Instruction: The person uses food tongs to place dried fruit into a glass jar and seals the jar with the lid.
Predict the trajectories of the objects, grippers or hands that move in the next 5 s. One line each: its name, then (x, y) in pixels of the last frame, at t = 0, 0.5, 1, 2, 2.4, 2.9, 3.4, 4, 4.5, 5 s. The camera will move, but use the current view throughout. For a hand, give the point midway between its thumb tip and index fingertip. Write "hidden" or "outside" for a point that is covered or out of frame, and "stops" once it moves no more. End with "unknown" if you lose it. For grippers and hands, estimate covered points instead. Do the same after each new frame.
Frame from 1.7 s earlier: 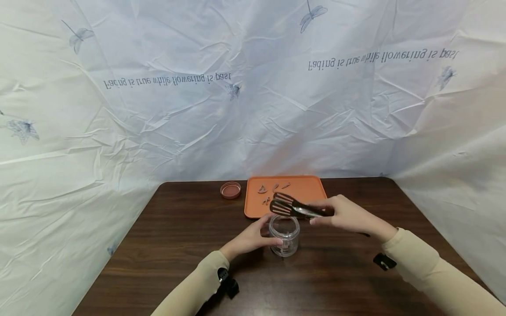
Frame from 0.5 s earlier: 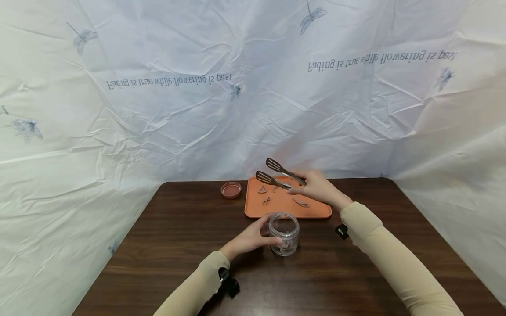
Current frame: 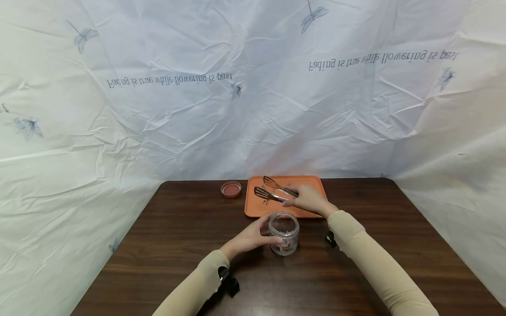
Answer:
metal food tongs: (278, 191) (277, 198) (278, 201) (277, 202) (276, 202) (283, 190) (295, 162) (309, 148) (321, 144) (324, 160)
small dried fruit piece: (265, 202) hidden hidden hidden hidden hidden hidden (286, 140) (288, 133) (286, 151)
right hand: (283, 196) (284, 203) (286, 205) (284, 206) (283, 207) (290, 196) (301, 167) (317, 152) (329, 149) (335, 166)

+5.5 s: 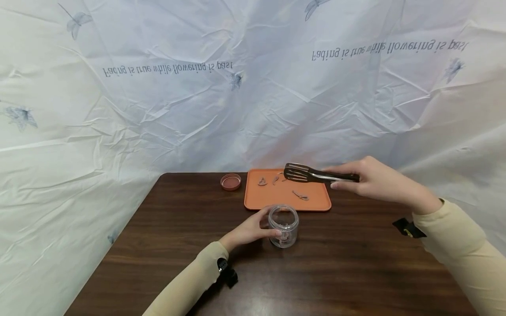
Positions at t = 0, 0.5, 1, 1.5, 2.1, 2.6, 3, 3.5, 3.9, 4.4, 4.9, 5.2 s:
metal food tongs: (319, 176) (312, 196) (307, 206) (305, 206) (306, 200) (315, 173) (322, 161) (325, 162) (325, 175) (322, 191) (320, 196) (320, 197)
right hand: (328, 181) (319, 202) (314, 211) (313, 211) (313, 206) (323, 178) (331, 165) (334, 166) (334, 178) (330, 194) (329, 200) (328, 200)

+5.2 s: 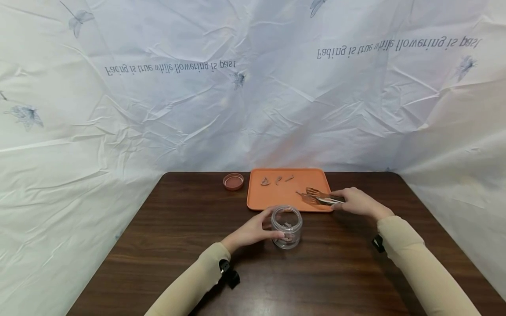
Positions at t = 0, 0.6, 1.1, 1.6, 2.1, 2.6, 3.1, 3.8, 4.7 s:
metal food tongs: (325, 198) (324, 200) (324, 199) (329, 182) (334, 155) (333, 153) (334, 151) (325, 170) (320, 205)
long dried fruit strip: (304, 197) (304, 197) (304, 195) (308, 179) (311, 149) (305, 148) (298, 145) (284, 171) (290, 218)
right hand: (333, 201) (333, 203) (334, 203) (339, 187) (345, 160) (344, 157) (346, 155) (335, 174) (332, 209)

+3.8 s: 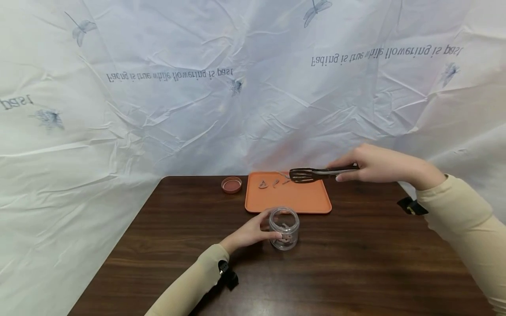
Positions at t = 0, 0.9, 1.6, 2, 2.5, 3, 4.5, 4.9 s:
metal food tongs: (323, 173) (318, 206) (317, 211) (316, 212) (314, 211) (313, 211) (312, 163) (307, 162)
long dried fruit strip: (285, 176) (290, 220) (291, 226) (290, 226) (288, 224) (287, 224) hidden hidden
right hand: (332, 177) (329, 210) (330, 217) (329, 218) (326, 217) (327, 217) (318, 166) (312, 165)

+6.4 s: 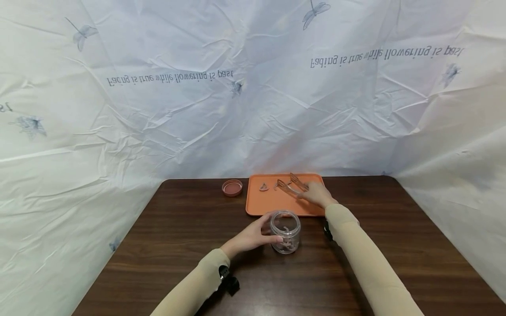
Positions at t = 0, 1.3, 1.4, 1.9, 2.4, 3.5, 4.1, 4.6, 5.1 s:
metal food tongs: (296, 187) (298, 186) (298, 186) (299, 177) (305, 167) (317, 171) (315, 199) (315, 215) (313, 217)
short dried fruit strip: hidden (286, 183) (286, 183) (285, 171) (286, 157) (288, 159) (285, 191) (282, 212) (281, 215)
right hand: (301, 191) (304, 192) (305, 192) (304, 183) (311, 172) (331, 180) (330, 205) (324, 224) (321, 224)

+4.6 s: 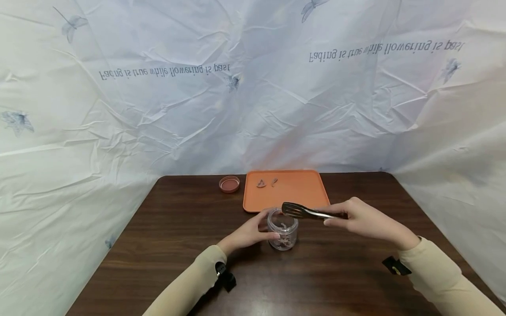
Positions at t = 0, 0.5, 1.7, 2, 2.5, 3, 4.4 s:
metal food tongs: (313, 212) (311, 215) (312, 213) (310, 202) (303, 190) (300, 175) (285, 183)
right hand: (322, 221) (319, 222) (319, 219) (319, 209) (313, 196) (308, 180) (289, 185)

